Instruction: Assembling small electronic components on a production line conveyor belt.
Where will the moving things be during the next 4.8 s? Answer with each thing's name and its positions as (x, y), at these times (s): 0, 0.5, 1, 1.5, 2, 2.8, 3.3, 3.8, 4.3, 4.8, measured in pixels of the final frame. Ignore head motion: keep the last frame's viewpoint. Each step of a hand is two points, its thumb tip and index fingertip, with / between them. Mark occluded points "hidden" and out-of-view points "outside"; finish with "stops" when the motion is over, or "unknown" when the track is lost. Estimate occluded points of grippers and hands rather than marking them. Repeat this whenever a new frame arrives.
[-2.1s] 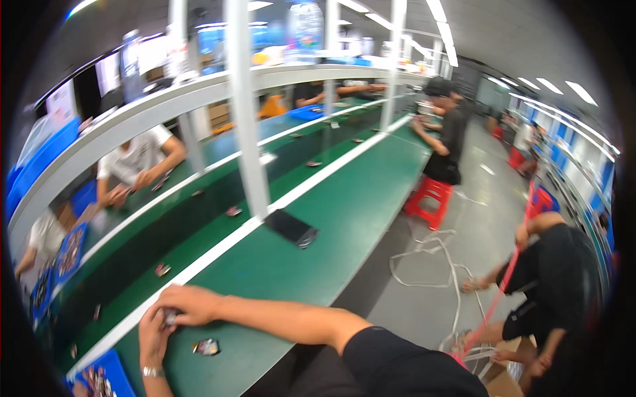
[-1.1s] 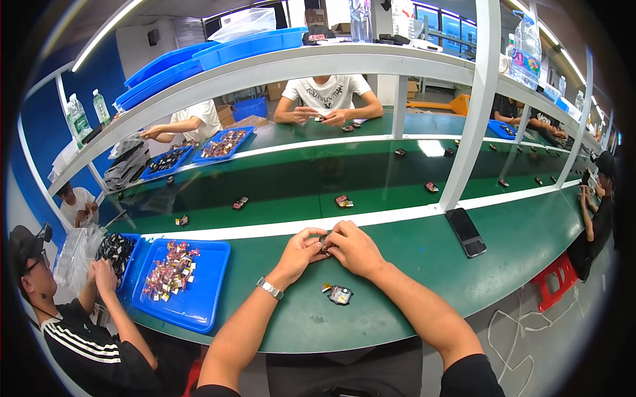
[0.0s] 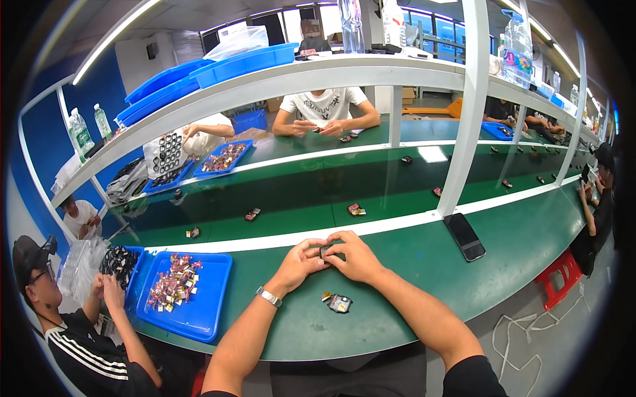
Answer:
left hand: (322, 259)/(326, 244) (323, 257)/(326, 247) (323, 254)/(325, 254) (320, 253)/(322, 249) (316, 252)/(319, 243) (313, 250)/(315, 243) (312, 249)/(315, 241) (316, 250)/(319, 240) stops
right hand: (329, 259)/(328, 256) (331, 262)/(327, 260) (330, 260)/(327, 258) (330, 259)/(328, 255) (325, 255)/(323, 251) (320, 257)/(317, 251) (321, 257)/(316, 250) (327, 249)/(327, 246) stops

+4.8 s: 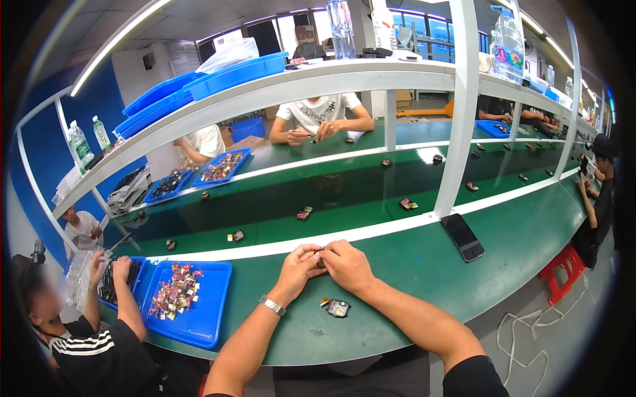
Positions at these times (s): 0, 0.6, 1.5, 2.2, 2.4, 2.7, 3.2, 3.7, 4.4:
small black electronic module with red circuit board: (321, 258) (322, 258) (337, 255) (329, 257) (323, 259) (306, 252) hidden hidden (409, 207)
small black electronic module with red circuit board: (304, 213) (304, 213) (304, 213) (304, 213) (304, 213) (304, 213) (304, 213) (264, 236) (286, 262)
right hand: (326, 260)/(324, 256) (325, 261)/(325, 258) (323, 262)/(325, 257) (323, 259)/(324, 254) (320, 266)/(320, 254) (327, 256)/(326, 241) (354, 208)/(336, 198) (343, 221)/(340, 202) (321, 259)/(323, 246)

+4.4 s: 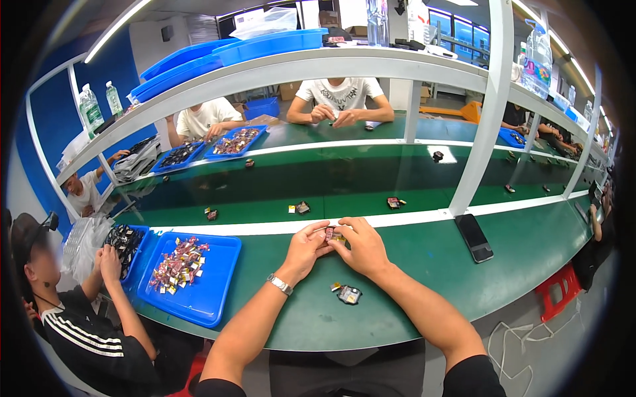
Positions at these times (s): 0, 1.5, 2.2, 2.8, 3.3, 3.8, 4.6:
left hand: (325, 233)/(329, 224) (328, 239)/(334, 232) (331, 242)/(333, 236) (328, 240)/(330, 239) (329, 241)/(332, 232) stops
right hand: (334, 243)/(338, 229) (342, 249)/(341, 244) (340, 249)/(338, 246) (337, 244)/(335, 242) stops

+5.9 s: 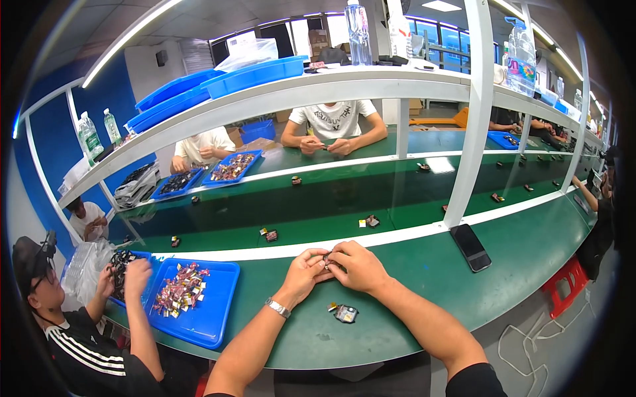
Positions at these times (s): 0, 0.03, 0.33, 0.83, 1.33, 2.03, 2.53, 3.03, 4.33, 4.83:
small black electronic module with red circuit board: (328, 262) (328, 262) (329, 260) (331, 259) (339, 230) (349, 226) stops
small black electronic module with yellow-tipped battery: (370, 221) (370, 221) (370, 221) (370, 221) (370, 221) (389, 218) (305, 292) (295, 281) (332, 274) (347, 271)
left hand: (323, 261)/(326, 253) (323, 261)/(326, 253) (323, 261)/(327, 253) (324, 262)/(327, 254) (324, 256)/(323, 244) (328, 259)/(331, 252) (326, 257)/(337, 260) (326, 260)/(334, 255) stops
right hand: (334, 266)/(332, 259) (334, 266)/(332, 259) (332, 263)/(334, 259) (331, 265)/(331, 260) (337, 235)/(339, 230) (396, 224)/(405, 209) (351, 275)/(339, 252) (346, 272)/(337, 260) (340, 272)/(340, 268) (339, 271)/(337, 268)

